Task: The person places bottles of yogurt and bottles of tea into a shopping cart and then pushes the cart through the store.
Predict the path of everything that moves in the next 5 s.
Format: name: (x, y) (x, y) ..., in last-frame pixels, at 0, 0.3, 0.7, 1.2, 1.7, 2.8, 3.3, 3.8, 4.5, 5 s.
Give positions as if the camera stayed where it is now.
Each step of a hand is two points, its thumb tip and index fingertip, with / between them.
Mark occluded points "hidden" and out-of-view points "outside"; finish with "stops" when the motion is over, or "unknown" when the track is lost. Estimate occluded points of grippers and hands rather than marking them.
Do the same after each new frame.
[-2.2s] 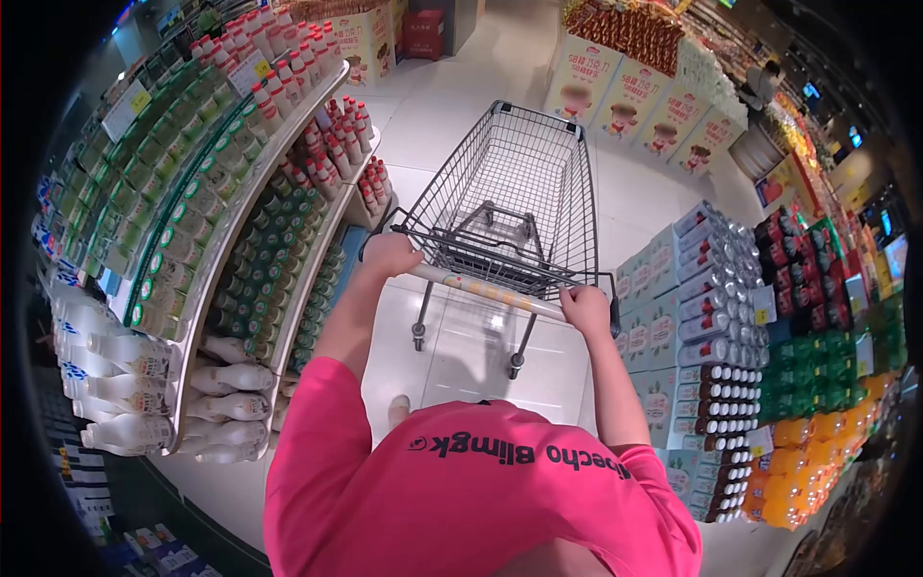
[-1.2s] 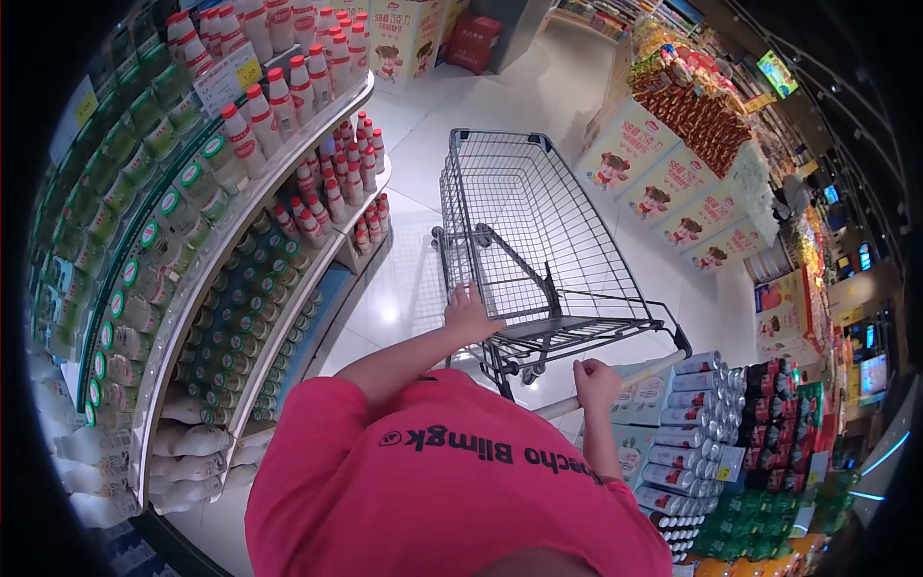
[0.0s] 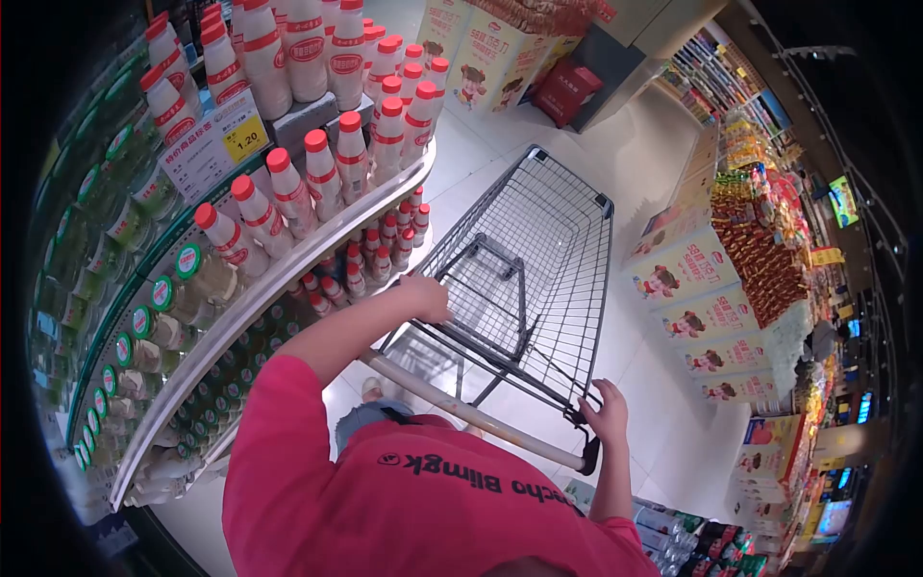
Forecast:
metal shopping cart: (516, 288) (480, 283) (462, 287) (458, 296) (462, 307) (452, 332) (455, 321) stops
red-capped yogurt bottle: (418, 123) (418, 123) (418, 123) (418, 123) (418, 123) (417, 123) (447, 258) (396, 315) stops
red-capped yogurt bottle: (388, 141) (388, 141) (388, 141) (388, 141) (388, 141) (388, 141) (388, 141) (388, 141) (388, 141) (410, 137)
left hand: (453, 323)/(441, 286) (458, 331)/(432, 303) (458, 347)/(432, 331) (420, 378)/(370, 371) (408, 408)/(372, 402) (396, 407)/(393, 408) (397, 399)/(391, 402) (399, 395)/(391, 402) (396, 402)/(395, 409) (458, 364)/(453, 359)
right hand: (580, 401)/(593, 385) (554, 401)/(546, 394) (553, 412)/(543, 407) (534, 443)/(525, 437) (597, 381)/(592, 372) (425, 104)/(428, 81) (469, 245)/(459, 218) (399, 315)/(393, 306) (426, 290)/(418, 286) (411, 118)/(411, 91)

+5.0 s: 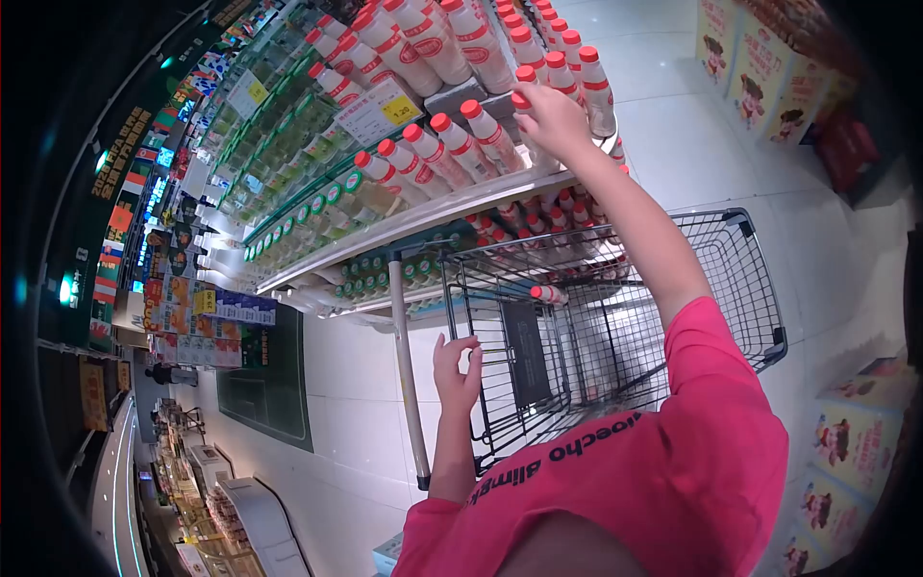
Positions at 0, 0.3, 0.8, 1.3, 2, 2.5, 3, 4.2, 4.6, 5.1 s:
red-capped yogurt bottle: (534, 130) (590, 218) (549, 333) (555, 309) stops
red-capped yogurt bottle: (492, 138) (492, 138) (492, 138) (492, 138) (492, 138) (480, 129) (567, 227) (555, 327) stops
red-capped yogurt bottle: (464, 149) (464, 149) (464, 149) (464, 149) (464, 149) (464, 149) (472, 149) (561, 335) (565, 340) (560, 344)
left hand: (476, 349)/(475, 343) (536, 367)/(517, 336) (552, 316)/(558, 316) (546, 307)/(551, 307) (546, 314)/(535, 318) (486, 171)/(454, 142) (464, 129)/(440, 111) (555, 336)/(542, 326) (564, 347)/(551, 336) (552, 350)/(546, 342)
right hand: (519, 113)/(517, 86) (598, 229)/(591, 202) (549, 322)/(542, 317) (545, 314)/(539, 303) (583, 313)/(579, 309) (489, 132)/(492, 104) (570, 234)/(569, 201) (575, 339)/(570, 332) (580, 371)/(578, 345) (566, 374)/(567, 344)

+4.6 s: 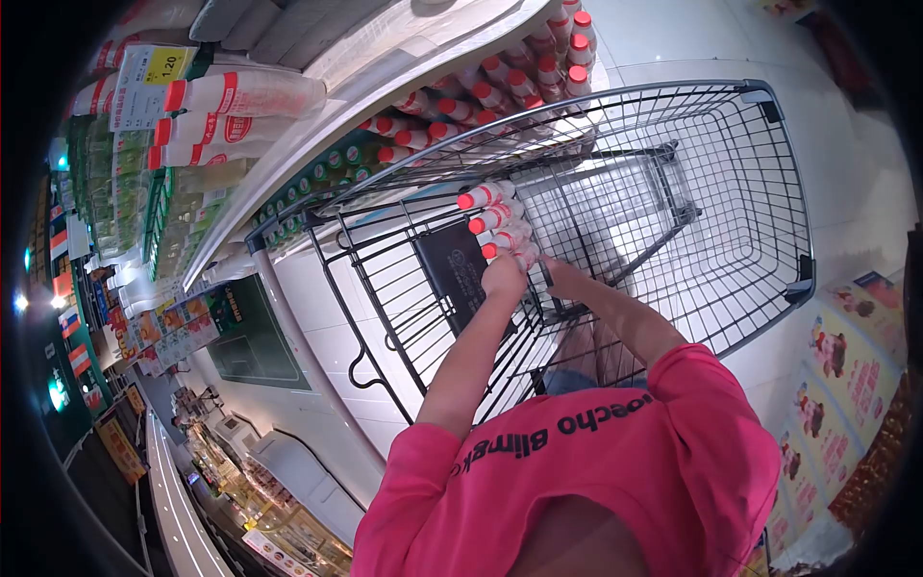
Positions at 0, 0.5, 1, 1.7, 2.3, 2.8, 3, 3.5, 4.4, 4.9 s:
red-capped yogurt bottle: (245, 95) (245, 95) (245, 95) (215, 125) (533, 321) (526, 293) (526, 290) (525, 287) hidden hidden
red-capped yogurt bottle: outside outside outside outside outside outside outside outside outside (562, 365)
left hand: (522, 271)/(503, 257) (505, 278)/(497, 265) (161, 131)/(119, 137) (182, 117)/(157, 115) (526, 334)/(510, 308) (519, 306)/(510, 290) (514, 300)/(505, 287) (516, 297)/(510, 289) outside (554, 381)/(520, 361)
right hand: (548, 291)/(541, 256) (530, 305)/(526, 260) (536, 318)/(534, 305) (565, 363)/(554, 336) unknown

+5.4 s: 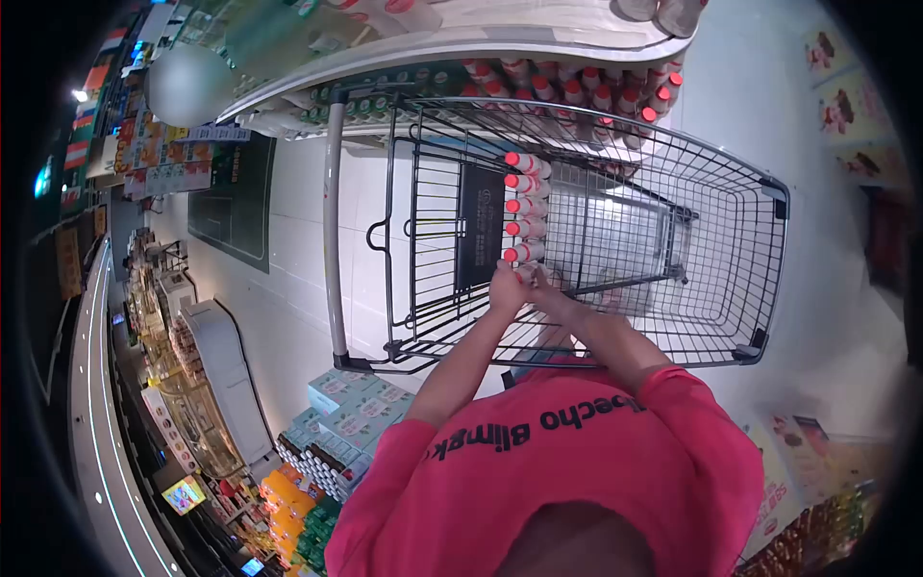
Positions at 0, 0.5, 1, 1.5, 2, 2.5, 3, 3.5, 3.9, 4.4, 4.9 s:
red-capped yogurt bottle: outside outside outside outside outside outside outside (492, 237) (529, 301) (520, 294) (524, 290)
left hand: (527, 280)/(508, 269) (518, 291)/(502, 271) (507, 277)/(507, 264) (513, 272)/(507, 263) (519, 261)/(514, 253) (394, 10)/(344, 1) outside (445, 241)/(427, 208) (523, 302)/(516, 292) (510, 293)/(503, 292) (511, 286)/(504, 281)
right hand: (514, 305)/(521, 273) (507, 301)/(528, 274) (542, 291)/(542, 282) (582, 292)/(587, 286) (643, 328)/(643, 317) (657, 317)/(657, 311) (663, 329)/(667, 320) stops

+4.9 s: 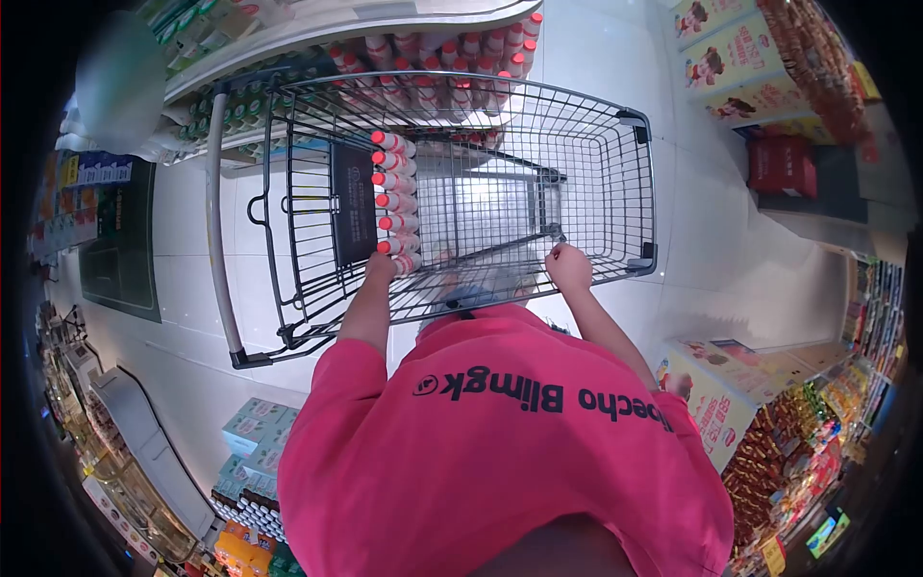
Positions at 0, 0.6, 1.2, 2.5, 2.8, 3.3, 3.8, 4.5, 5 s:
red-capped yogurt bottle: outside outside outside outside outside (451, 171) (417, 140) stops
left hand: (392, 262)/(384, 259) (423, 271)/(412, 259) (430, 282)/(419, 268) outside unknown
right hand: (552, 255)/(554, 256) (546, 261)/(546, 260) (539, 259)/(540, 262) (493, 272)/(495, 265) (491, 280)/(492, 275) (489, 280)/(496, 276) (484, 284)/(489, 280) (479, 289)/(484, 288) (512, 281)/(514, 274)

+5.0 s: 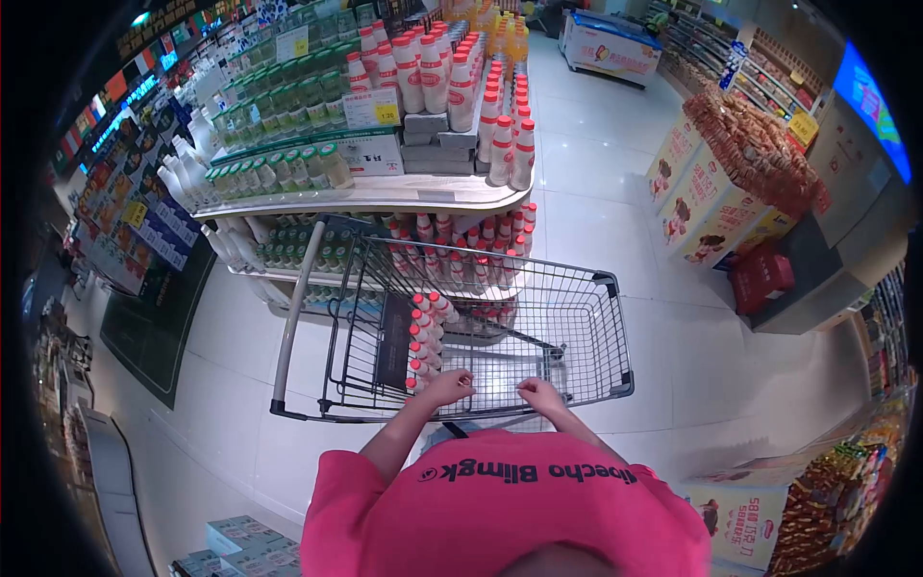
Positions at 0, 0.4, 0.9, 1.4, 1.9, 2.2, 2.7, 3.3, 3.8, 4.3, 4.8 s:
left hand: (474, 394)/(470, 379) (467, 417)/(459, 404) (467, 423)/(466, 407) (525, 399)/(514, 393) (621, 414)/(608, 405) (602, 440)/(586, 437) (624, 407)/(611, 407) (644, 382)/(633, 383) (627, 376)/(617, 378) (608, 321)/(599, 326) (619, 300)/(611, 307)
right hand: (518, 392)/(520, 389) (577, 397)/(577, 395) (586, 389)/(586, 387) (595, 376)/(591, 373) (639, 385)/(632, 383) (642, 384)/(637, 382) (668, 333)/(663, 332) (659, 286)/(655, 286) (604, 194)/(591, 182) (531, 133)/(517, 118) (557, 132)/(544, 122)

